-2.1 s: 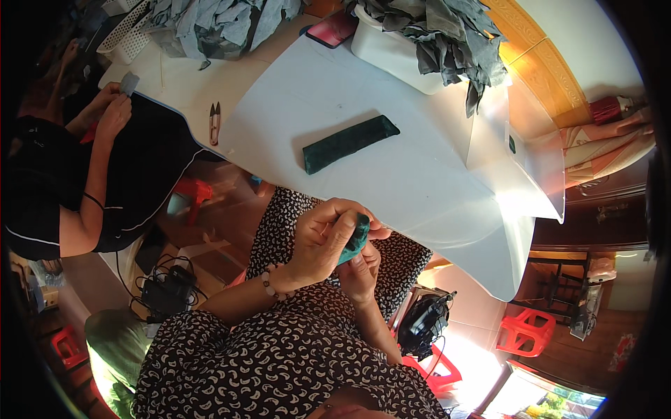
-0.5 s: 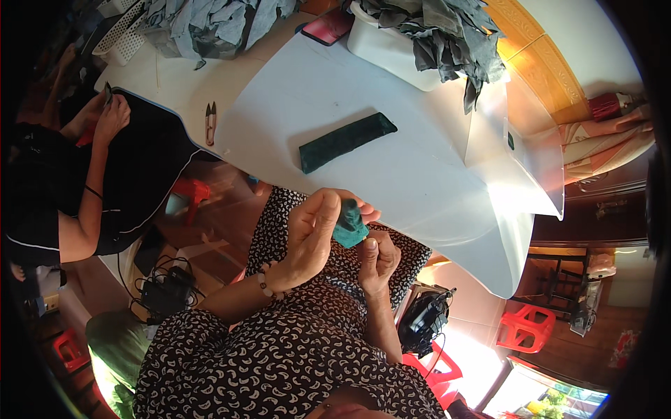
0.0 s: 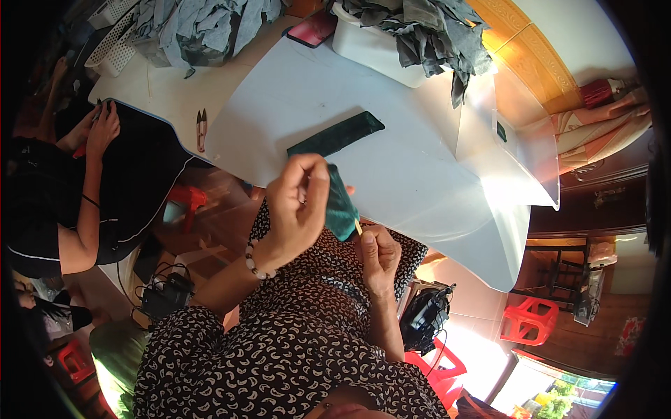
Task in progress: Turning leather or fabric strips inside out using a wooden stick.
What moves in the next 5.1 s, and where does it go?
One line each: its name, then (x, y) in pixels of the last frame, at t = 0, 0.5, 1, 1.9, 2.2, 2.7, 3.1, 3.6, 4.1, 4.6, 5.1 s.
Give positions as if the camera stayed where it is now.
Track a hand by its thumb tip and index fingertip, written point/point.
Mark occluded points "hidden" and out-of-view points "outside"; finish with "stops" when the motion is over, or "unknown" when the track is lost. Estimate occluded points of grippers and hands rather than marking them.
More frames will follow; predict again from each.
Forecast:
dark green velvet strip: (339, 204) (347, 141) (364, 118) (346, 172) (346, 160) (332, 160) (301, 175) (332, 108) (337, 138) (340, 141) (417, 121)
dark green velvet strip: (338, 136) (338, 136) (338, 136) (338, 136) (338, 136) (338, 136) (338, 136) (338, 136) (370, 131) (405, 126) (442, 123)
thin wooden stick: (359, 227) (413, 181) (423, 173) stops
left hand: (325, 170)/(329, 171) (362, 88)/(351, 85) (374, 57)/(360, 56) (353, 163)/(355, 139) (335, 162)/(333, 129) (314, 168)/(311, 143) (307, 176)/(308, 155) (310, 154)/(322, 149) (306, 153)/(295, 173) (327, 174)/(310, 130) (359, 138)/(384, 100)
right hand: (368, 233)/(359, 241) (423, 187)/(428, 187) (347, 177)/(346, 178) (365, 162)/(374, 157) (364, 158)/(370, 155) (346, 154)/(353, 151) (321, 174)/(328, 160) (373, 71)/(368, 68) (382, 124)/(384, 115) (371, 126)/(386, 120) (451, 114)/(458, 97)

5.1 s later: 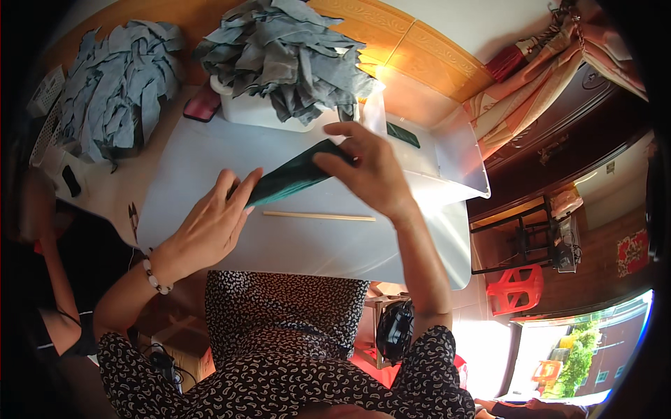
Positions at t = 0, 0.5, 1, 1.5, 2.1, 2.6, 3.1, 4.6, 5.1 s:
dark green velvet strip: (296, 174) (421, 120) (404, 129) (401, 133) (400, 123) (406, 122) stops
dark green velvet strip: (298, 182) (430, 117) (414, 120) (408, 116) (408, 116) (408, 116) hidden hidden hidden
grey inside-out fabric strip: hidden hidden hidden hidden hidden hidden (312, 40) (277, 267) (281, 247)
left hand: (243, 210)/(254, 169) (391, 103)/(398, 100) (380, 120)/(382, 115) (378, 137)/(374, 129) (379, 125)/(381, 118) (369, 27)/(366, 23) (279, 49)/(292, 8) (269, 274)/(268, 264) (270, 273)/(275, 267)
right hand: (322, 158)/(329, 135) (436, 121)/(442, 122) (410, 131)/(424, 137) (414, 129)/(422, 122) (405, 134)/(409, 126) (393, 61)/(398, 57) (333, 49)/(337, 36) (284, 248)/(295, 233) (299, 248)/(305, 241)

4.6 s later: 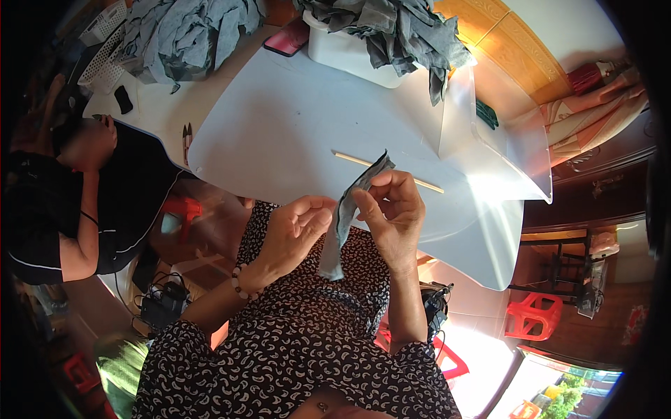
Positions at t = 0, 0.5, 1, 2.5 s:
grey inside-out fabric strip: (347, 212) (354, 193) (332, 191) (347, 196)
right hand: (359, 192)/(375, 180) (375, 197)/(381, 192) (352, 222)/(352, 225) (350, 220)/(354, 227)

